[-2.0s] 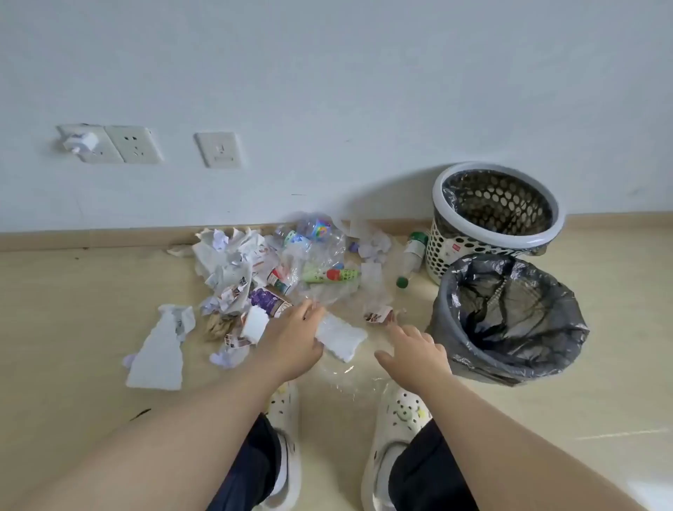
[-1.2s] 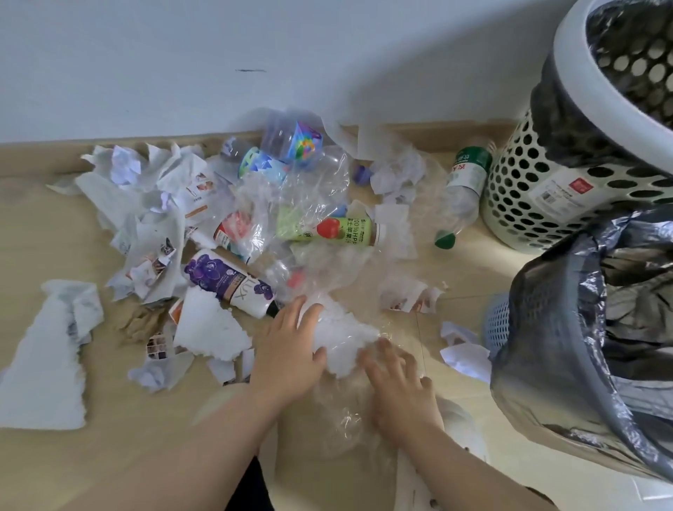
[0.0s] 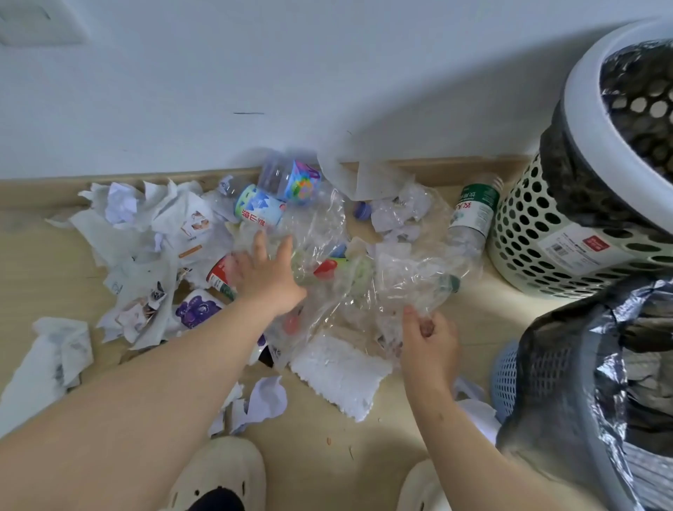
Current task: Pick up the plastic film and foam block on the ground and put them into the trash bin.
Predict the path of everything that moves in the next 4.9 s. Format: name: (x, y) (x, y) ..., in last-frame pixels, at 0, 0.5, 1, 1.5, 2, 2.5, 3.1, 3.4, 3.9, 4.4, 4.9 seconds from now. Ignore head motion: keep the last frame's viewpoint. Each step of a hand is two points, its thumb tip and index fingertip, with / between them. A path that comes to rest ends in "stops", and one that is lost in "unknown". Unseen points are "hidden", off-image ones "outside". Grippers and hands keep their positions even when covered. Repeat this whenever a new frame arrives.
clear plastic film: (408, 287) (410, 295) (518, 287) hidden outside outside outside (620, 385) (636, 412) (590, 378) hidden
crumpled clear plastic bag: (313, 234) (319, 264) (349, 251) (494, 381) outside hidden hidden hidden hidden hidden hidden
left hand: (300, 286)/(287, 233) (295, 265)/(290, 267) (337, 276)/(327, 262) (486, 319)/(581, 342) outside (652, 454)/(623, 407) (641, 459)/(637, 411) (597, 425)/(610, 417) (581, 387)/(578, 376) (567, 383)/(587, 389) (402, 391)/(429, 381)
right hand: (411, 304)/(422, 338) (418, 307)/(425, 331) (555, 306)/(553, 263) unknown

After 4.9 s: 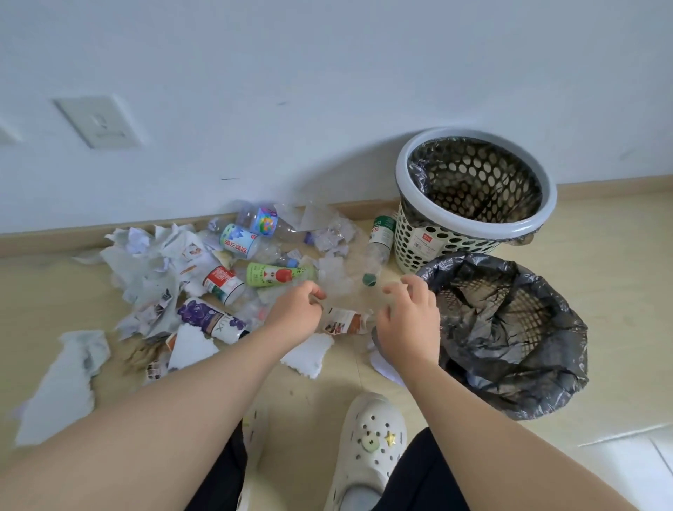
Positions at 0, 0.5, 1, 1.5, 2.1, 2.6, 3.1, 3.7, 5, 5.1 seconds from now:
rectangular white foam piece: (309, 354) (309, 354) (309, 354) (298, 348) (290, 347) (278, 339) (274, 319) (265, 344) (480, 289) (495, 304)
small white foam piece: (190, 347) (190, 347) (190, 347) (190, 347) (205, 343) (204, 342) (239, 349) (249, 368) (446, 302) (462, 317)
left hand: (315, 304)/(327, 297) (271, 341)/(281, 329) (271, 353)/(274, 339) (274, 347)/(264, 332) (203, 347)/(168, 346) (193, 340)/(188, 342) (220, 346)/(214, 342) (243, 334)/(241, 342) (408, 262)/(406, 261) (413, 273)/(410, 266)
right hand: (388, 309)/(385, 294) (320, 339)/(321, 326) (349, 355)/(353, 346) (316, 348)/(323, 348) (310, 344)/(310, 342) (302, 334)/(298, 334) (295, 318)/(289, 319) (277, 348)/(275, 351) (485, 301)/(509, 311) (499, 318)/(533, 322)

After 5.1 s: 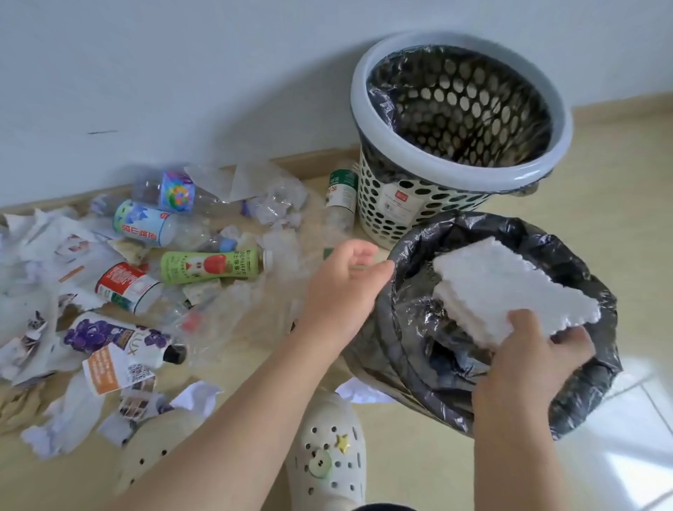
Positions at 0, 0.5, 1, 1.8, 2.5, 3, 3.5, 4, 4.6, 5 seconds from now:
rectangular white foam piece: (510, 289) (434, 309) (450, 301) stops
small white foam piece: (463, 311) (414, 335) (475, 345) stops
large triangular white foam piece: outside outside outside outside outside (40, 486) (77, 412) (151, 319) (165, 309) (159, 300)
jagged white foam piece: hidden hidden hidden (69, 269) (69, 269) (69, 269) (69, 269) (69, 269) (64, 276) (55, 261)
left hand: (391, 255)/(384, 245) (392, 293)/(397, 277) (255, 272)/(254, 267) (35, 358)/(40, 347) outside (8, 450)/outside (30, 374)/(28, 370) (46, 292)/(62, 280) (63, 304)/(40, 290) (70, 271)/(41, 277)
right hand: (515, 307)/(557, 304) (445, 330)/(471, 296) (315, 256)/(328, 232) (115, 353)/(120, 338) (125, 396)/(126, 381) (147, 396)/(149, 385) (115, 373)/(131, 354) (172, 313)/(176, 314) (181, 306)/(185, 308) (180, 297)/(177, 301)

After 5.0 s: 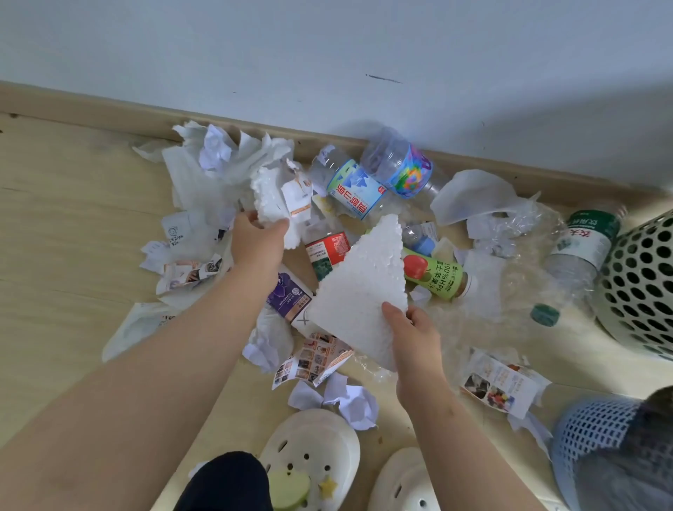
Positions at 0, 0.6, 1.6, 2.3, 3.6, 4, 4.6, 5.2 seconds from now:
large triangular white foam piece: (363, 293) (376, 272) (375, 278) outside outside outside outside outside
jagged white foam piece: (273, 200) (311, 264) (335, 323) outside outside outside hidden hidden
left hand: (284, 218)/(254, 209) (313, 293)/(303, 256) (336, 280)/(313, 272) outside outside outside outside unknown
right hand: (385, 300)/(383, 304) (399, 299)/(401, 312) (381, 305)/(383, 290) outside outside outside outside outside

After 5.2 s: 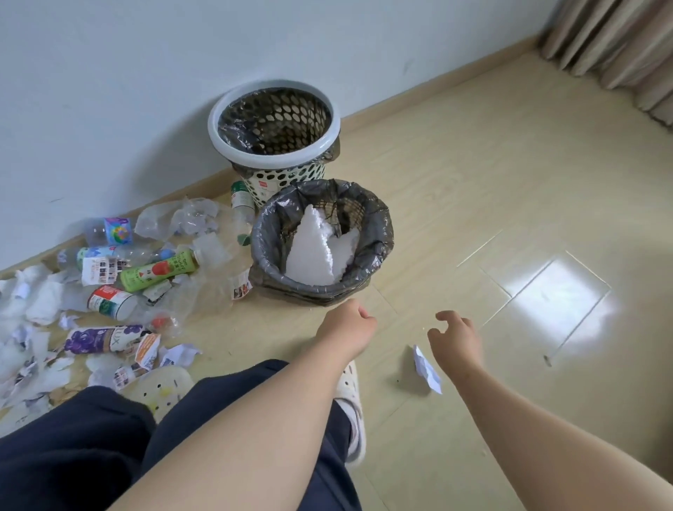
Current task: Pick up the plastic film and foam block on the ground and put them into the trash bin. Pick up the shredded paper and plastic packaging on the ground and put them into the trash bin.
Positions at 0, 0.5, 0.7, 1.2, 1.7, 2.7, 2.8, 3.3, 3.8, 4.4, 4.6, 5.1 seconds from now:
pale lavender paper scrap: (426, 370) (425, 363) (422, 360) (394, 333) (356, 248) stops
small white paper scrap: hidden hidden hidden hidden hidden hidden hidden hidden (163, 371) (124, 364) (118, 363) (115, 361)
crumpled white paper scrap: (180, 356) (180, 356) (180, 356) (180, 356) (180, 356) (180, 356) (180, 356) (180, 356) (177, 354) (173, 368) (187, 379) (169, 341)
left hand: (368, 314)/(371, 315) (367, 356)/(375, 359) (365, 344)/(372, 347) (325, 304)/(331, 307) (239, 280)/(242, 286) (132, 366)/(143, 351) (135, 372)/(145, 359) (142, 372)/(153, 364) (163, 372)/(159, 360) (125, 369)/(128, 360) (119, 363)/(121, 361) (119, 362)/(117, 370)
right hand: (436, 331)/(435, 315) (425, 378)/(413, 376) (414, 382)/(408, 379) (410, 333)/(395, 328) (289, 267)/(284, 252) (186, 337)/(182, 324) (184, 341)/(179, 327) (179, 347)/(174, 331) (181, 349)/(176, 336) (164, 354)/(164, 342) (194, 384)/(181, 361) (168, 337)/(164, 336)

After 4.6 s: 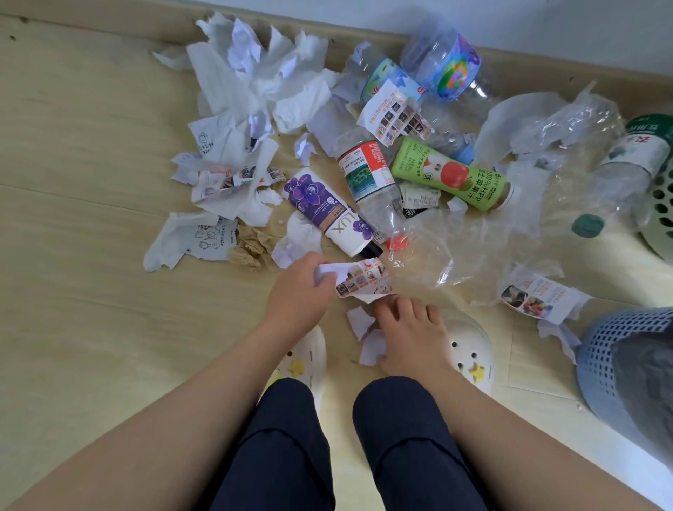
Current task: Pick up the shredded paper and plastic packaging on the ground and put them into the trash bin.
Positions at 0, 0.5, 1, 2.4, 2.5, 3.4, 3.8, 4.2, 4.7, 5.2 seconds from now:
small white paper scrap: (331, 273) (336, 277) (345, 285) (460, 249) (524, 263) outside outside hidden hidden hidden
crumpled white paper scrap: (370, 342) (401, 298) (363, 289) (475, 281) (535, 309) outside hidden hidden hidden hidden
orange printed leaflet scrap: (364, 279) (364, 279) hidden (543, 277) (594, 283) outside outside stops
clear plastic wrapper: (436, 256) (436, 256) (436, 256) (436, 256) (436, 256) (436, 256) (436, 256) (436, 256) (436, 256) (409, 265)
left hand: (330, 269)/(329, 263) (335, 276)/(325, 281) (352, 290)/(358, 275) (468, 258)/(466, 242) (526, 269)/(517, 266) outside outside outside (482, 330)/(503, 264) (434, 258)/(442, 245)
right hand: (379, 365)/(379, 314) (405, 294)/(402, 288) (364, 292)/(364, 258) (530, 283)/(566, 316) (610, 308)/(653, 344) outside outside outside (539, 322)/(556, 282) (491, 299)/(488, 260)

